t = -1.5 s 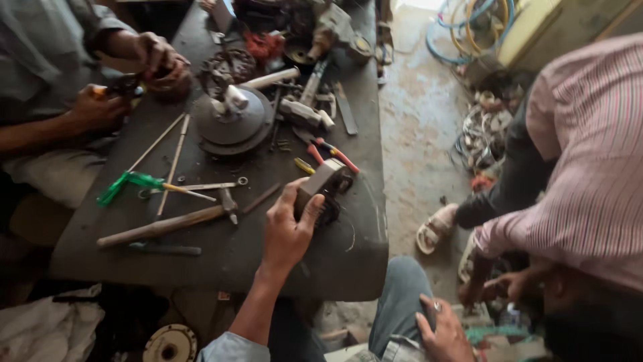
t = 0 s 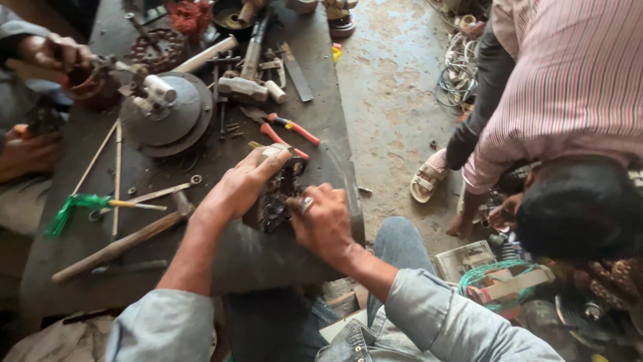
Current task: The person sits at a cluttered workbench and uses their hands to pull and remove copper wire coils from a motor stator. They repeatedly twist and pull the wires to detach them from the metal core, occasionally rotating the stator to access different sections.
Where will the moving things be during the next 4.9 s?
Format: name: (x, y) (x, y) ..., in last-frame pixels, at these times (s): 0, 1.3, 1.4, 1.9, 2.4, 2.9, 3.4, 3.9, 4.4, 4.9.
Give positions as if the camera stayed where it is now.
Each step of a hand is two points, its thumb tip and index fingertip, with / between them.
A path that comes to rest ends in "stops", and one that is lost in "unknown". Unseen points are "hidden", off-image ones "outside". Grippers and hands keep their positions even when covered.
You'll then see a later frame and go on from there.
metal motor stator with dark copper windings: (275, 191) (289, 192) (283, 196) (283, 197) (282, 196) (287, 194) stops
left hand: (280, 157)/(279, 152) (298, 161)/(268, 169) (296, 162)/(272, 161) (294, 157)/(305, 163) (293, 154)/(302, 156) (301, 156)/(302, 154) (291, 170)/(306, 154) stops
right hand: (291, 213)/(288, 203) (321, 214)/(324, 198) (316, 204)/(318, 188) (308, 196)/(314, 195) (307, 194)/(314, 190) (306, 199)/(308, 193) (305, 201)/(303, 185) (300, 202)/(304, 191) (308, 220)/(308, 205) (310, 191)/(317, 189)

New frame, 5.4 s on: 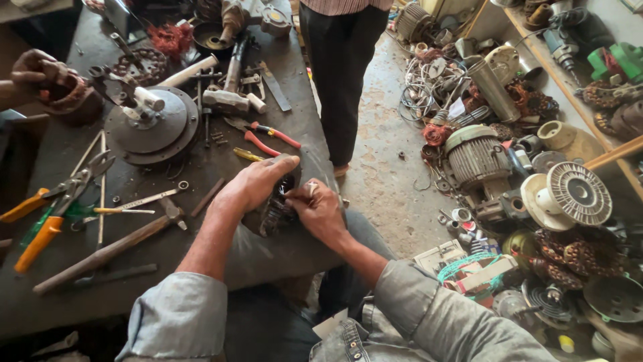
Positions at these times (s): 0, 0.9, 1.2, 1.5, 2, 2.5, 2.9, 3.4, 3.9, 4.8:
left hand: (283, 173)/(295, 159) (276, 171)/(292, 160) (278, 168)/(289, 159) (281, 173)/(294, 160) (287, 179)/(304, 164) (292, 175)/(303, 170) (288, 177)/(297, 170) (289, 174)/(288, 170) (292, 175)/(298, 166) (295, 169)/(295, 167)
right hand: (287, 201)/(288, 196) (305, 205)/(307, 190) (306, 207)/(301, 200) (317, 216)/(300, 204) (313, 218)/(309, 193) (306, 227)/(307, 196) (299, 228)/(304, 191) (308, 219)/(300, 199) (301, 232)/(294, 205) (297, 235)/(294, 203)

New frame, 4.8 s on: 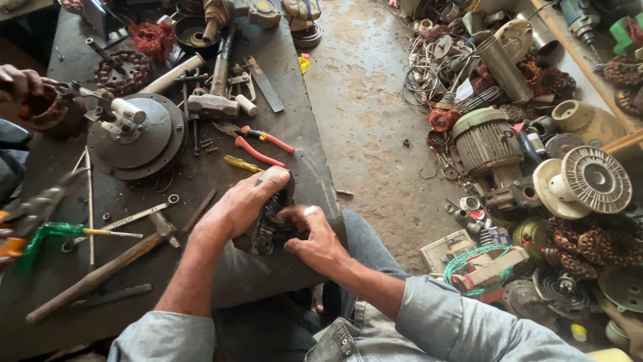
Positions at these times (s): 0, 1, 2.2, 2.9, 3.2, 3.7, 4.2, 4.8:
metal motor stator with dark copper windings: (266, 214) (264, 214) (273, 216) (268, 217) (264, 214) (274, 219) (263, 218) (250, 213)
left hand: (281, 177)/(282, 174) (274, 183)/(280, 175) (292, 181)/(274, 176) (274, 192)/(287, 177) (269, 189)/(285, 174) (279, 191)/(297, 172) (274, 187)/(279, 174) (262, 184)/(264, 174)
right hand: (288, 245)/(284, 211) (289, 244)/(293, 201) (314, 226)/(293, 214) (298, 209)/(298, 202) (295, 216)/(293, 206) (292, 252)/(304, 205) (290, 235)/(287, 207) (277, 240)/(267, 215)

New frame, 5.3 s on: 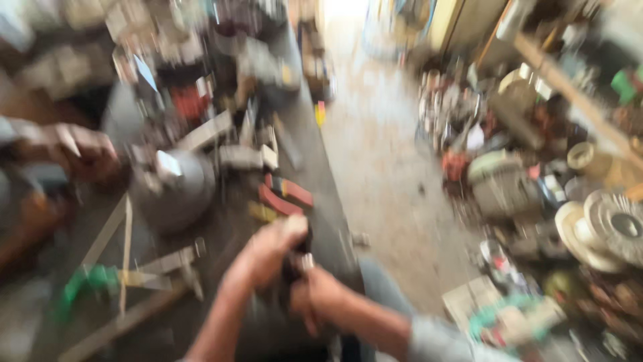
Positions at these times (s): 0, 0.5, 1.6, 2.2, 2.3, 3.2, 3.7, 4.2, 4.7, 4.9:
metal motor stator with dark copper windings: (291, 263) (293, 270) (293, 284) (296, 284) (295, 282) (298, 276) (297, 279) (294, 290) (297, 282) (296, 282)
left hand: (295, 238)/(304, 226) (292, 244)/(298, 245) (306, 248)/(309, 246) (313, 246)/(307, 243) (314, 246)/(308, 242) (314, 251)/(314, 238) (307, 271)/(302, 244) (306, 280)/(297, 264) (307, 272)/(298, 256) (306, 270)/(297, 257)
right hand: (298, 301)/(288, 265) (316, 277)/(312, 266) (333, 314)/(312, 282) (327, 332)/(308, 281) (330, 327)/(312, 276) (335, 320)/(320, 271) (305, 326)/(315, 282) (315, 316)/(315, 299) (312, 298)/(316, 291) (312, 286)/(320, 286)

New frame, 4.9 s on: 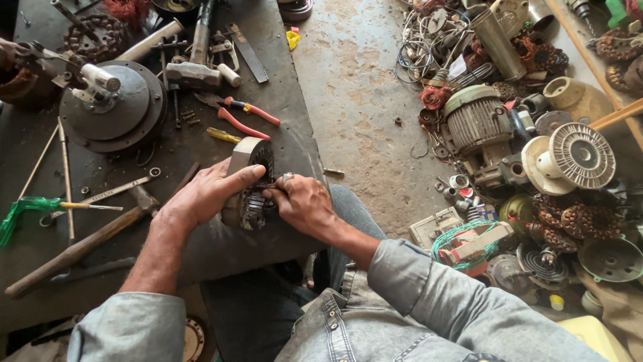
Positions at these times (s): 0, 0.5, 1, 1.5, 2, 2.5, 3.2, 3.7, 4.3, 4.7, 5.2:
left hand: (256, 170)/(250, 160) (261, 172)/(258, 154) (254, 184)/(266, 163) (250, 189)/(261, 168) (230, 215)/(234, 173) (241, 210)/(240, 202) (247, 196)/(228, 144) (267, 185)/(215, 174) (247, 153)/(241, 139) (246, 148)/(255, 150) (258, 171)/(253, 170)
right hand: (266, 190)/(276, 192) (266, 194)/(275, 190) (263, 203)/(273, 196) (259, 208)/(268, 192) (232, 226)/(223, 138) (247, 213)/(247, 160) (275, 234)/(242, 134) (304, 193)/(314, 137) (266, 199)/(271, 173) (273, 221)/(251, 203) (265, 212)/(275, 177)

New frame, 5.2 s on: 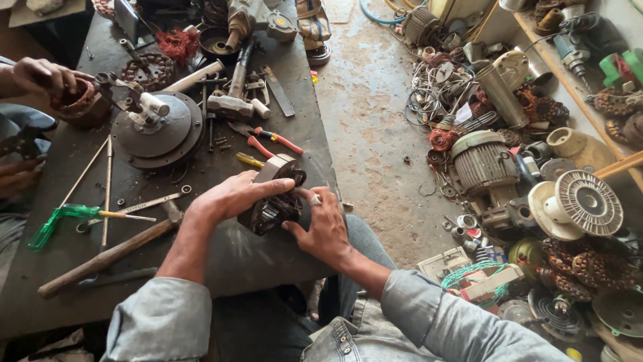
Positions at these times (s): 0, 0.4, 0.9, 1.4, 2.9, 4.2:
left hand: (285, 185)/(278, 185) (276, 165)/(276, 183) (280, 172)/(281, 176) (278, 177)/(276, 173) (293, 173)/(279, 180) (283, 174)/(280, 173)
right hand: (286, 224)/(298, 193) (289, 224)/(286, 211) (294, 222)/(287, 212) (293, 221)/(287, 208) (293, 220)/(287, 206) (288, 200)/(281, 190)

